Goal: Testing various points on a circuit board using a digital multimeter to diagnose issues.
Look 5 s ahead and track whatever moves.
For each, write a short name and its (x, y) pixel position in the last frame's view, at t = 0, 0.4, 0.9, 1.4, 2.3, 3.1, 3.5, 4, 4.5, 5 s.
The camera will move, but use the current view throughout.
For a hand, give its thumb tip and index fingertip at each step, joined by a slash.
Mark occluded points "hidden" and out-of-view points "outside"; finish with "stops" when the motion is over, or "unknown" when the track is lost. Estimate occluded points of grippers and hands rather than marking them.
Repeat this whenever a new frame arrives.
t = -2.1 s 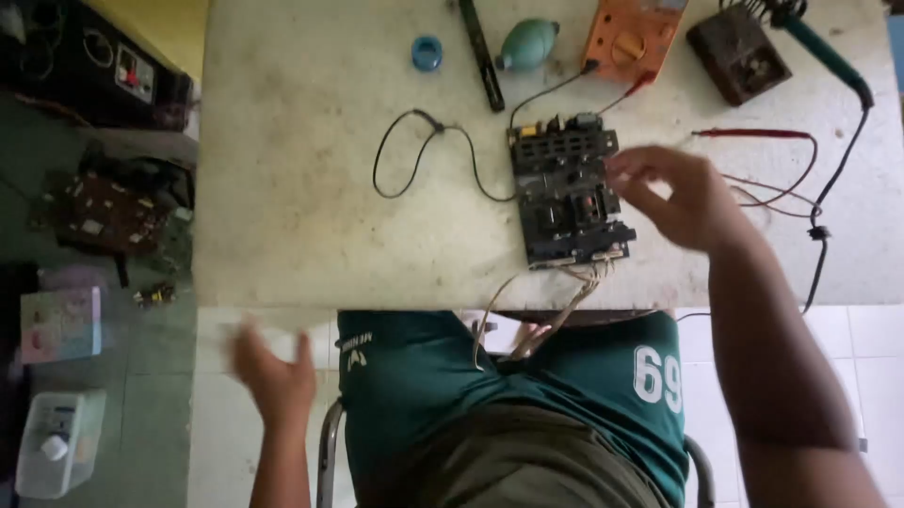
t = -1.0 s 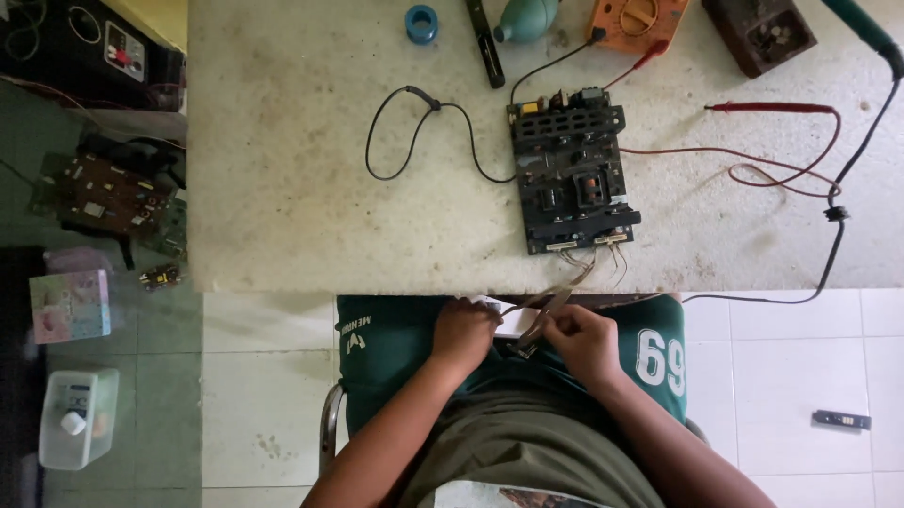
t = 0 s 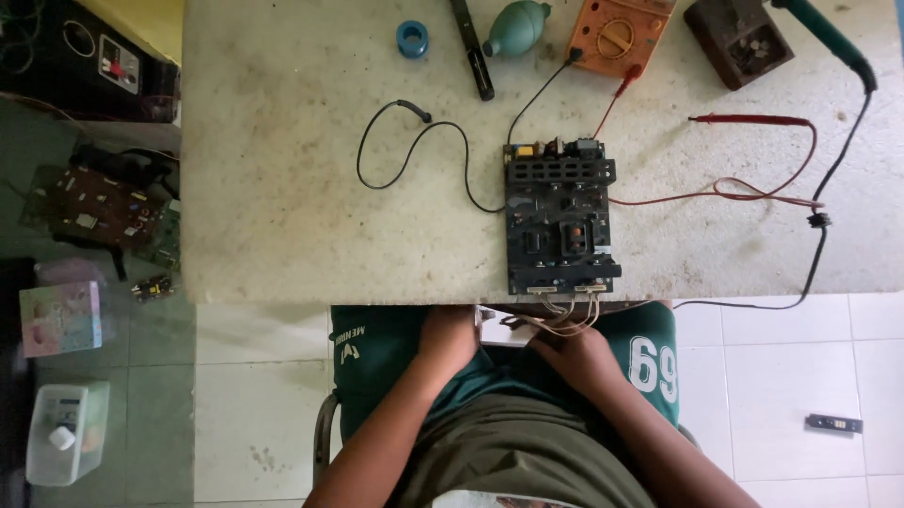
black multimeter probe: (415, 110) (415, 110) (415, 110) (402, 102) (474, 186) (490, 202) (486, 206) (491, 212) stops
red multimeter probe: (749, 120) (749, 120) (749, 120) (746, 119) (659, 198) (620, 206) stops
left hand: (485, 336)/(475, 332) (488, 331)/(492, 303) (413, 132)/(387, 112) (406, 99)/(413, 102) (469, 179)/(475, 178) (499, 205)/(494, 195) (501, 210)/(495, 203) (508, 217)/(505, 208) stops
right hand: (531, 342)/(547, 338) (634, 305)/(634, 298) (729, 184)/(731, 161) (743, 107)/(744, 112) (648, 204)/(665, 197) (608, 206)/(622, 204) (605, 206)/(620, 206) stops

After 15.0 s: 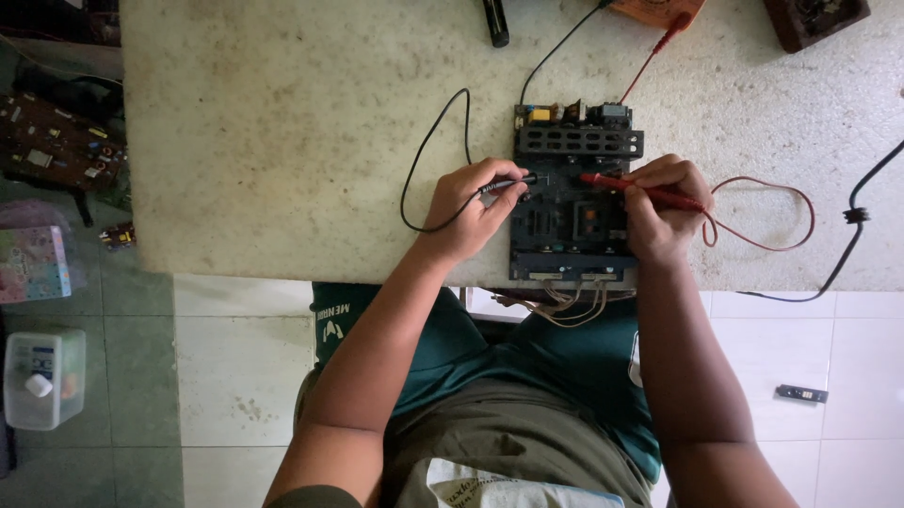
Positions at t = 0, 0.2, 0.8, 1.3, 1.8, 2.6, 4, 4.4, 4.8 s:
black multimeter probe: (506, 183) (506, 183) (506, 183) (508, 182) (507, 181) (506, 182) (489, 196) (484, 200) (482, 240)
left hand: (525, 182)/(522, 176) (525, 182)/(521, 176) (523, 184)/(522, 176) (526, 182)/(522, 175) (524, 182)/(521, 175) (525, 182)/(523, 175) (502, 201)/(492, 199) (499, 206)/(488, 207) (497, 235)/(499, 235)

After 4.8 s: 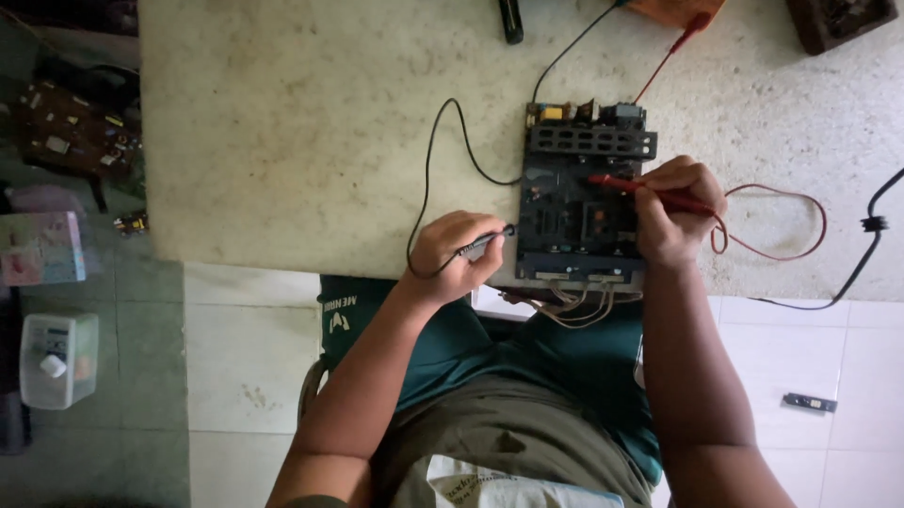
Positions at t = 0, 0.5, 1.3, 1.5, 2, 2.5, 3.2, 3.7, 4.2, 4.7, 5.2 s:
black multimeter probe: (487, 238) (487, 236) (485, 237) (485, 236) (486, 236) (485, 235) (487, 235) (485, 236) (484, 236) (486, 235) (490, 260)
red multimeter probe: (651, 193) (651, 193) (632, 233) (628, 236) (625, 235) (622, 233) (622, 232) (629, 234) (662, 260) (695, 311) (687, 322)
left hand: (503, 234)/(505, 234) (505, 233)/(504, 231) (503, 233)/(501, 232) (502, 231)/(502, 231) (503, 232)/(503, 232) (502, 231)/(503, 231) (504, 234)/(503, 232) (502, 232)/(502, 232) (503, 232)/(501, 231) (501, 232)/(501, 230) (511, 259)/(510, 257)
right hand: (639, 184)/(654, 190) (635, 190)/(651, 189) (614, 225)/(614, 226) (610, 227)/(610, 231) (606, 223)/(607, 230) (604, 221)/(605, 228) (603, 219)/(606, 225) (615, 223)/(614, 228) (650, 258)/(656, 254) (672, 286)/(675, 303) (657, 299)/(666, 308)

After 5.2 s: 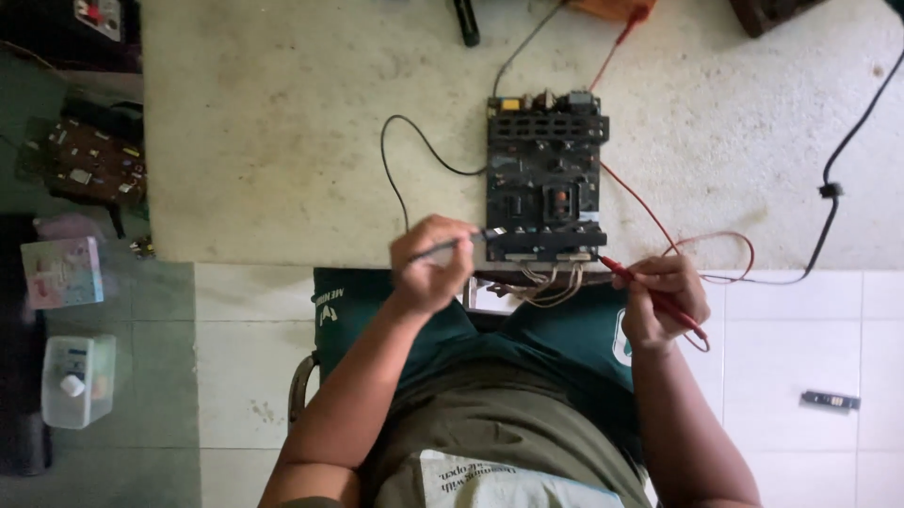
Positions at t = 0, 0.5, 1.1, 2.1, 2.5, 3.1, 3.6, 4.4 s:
black multimeter probe: (455, 243) (492, 272) stops
red multimeter probe: (653, 294) (646, 293) (645, 290) (645, 294) (627, 302) (603, 297) (599, 300) (593, 302)
left hand: (474, 241)/(473, 239) (508, 268)/(508, 266) stops
right hand: (623, 275)/(631, 282) (627, 280)/(628, 282) (627, 276)/(629, 281) (626, 276)/(631, 282) (605, 281)/(606, 290) (579, 277)/(583, 282) (577, 281)/(579, 288) (571, 285)/(573, 290)

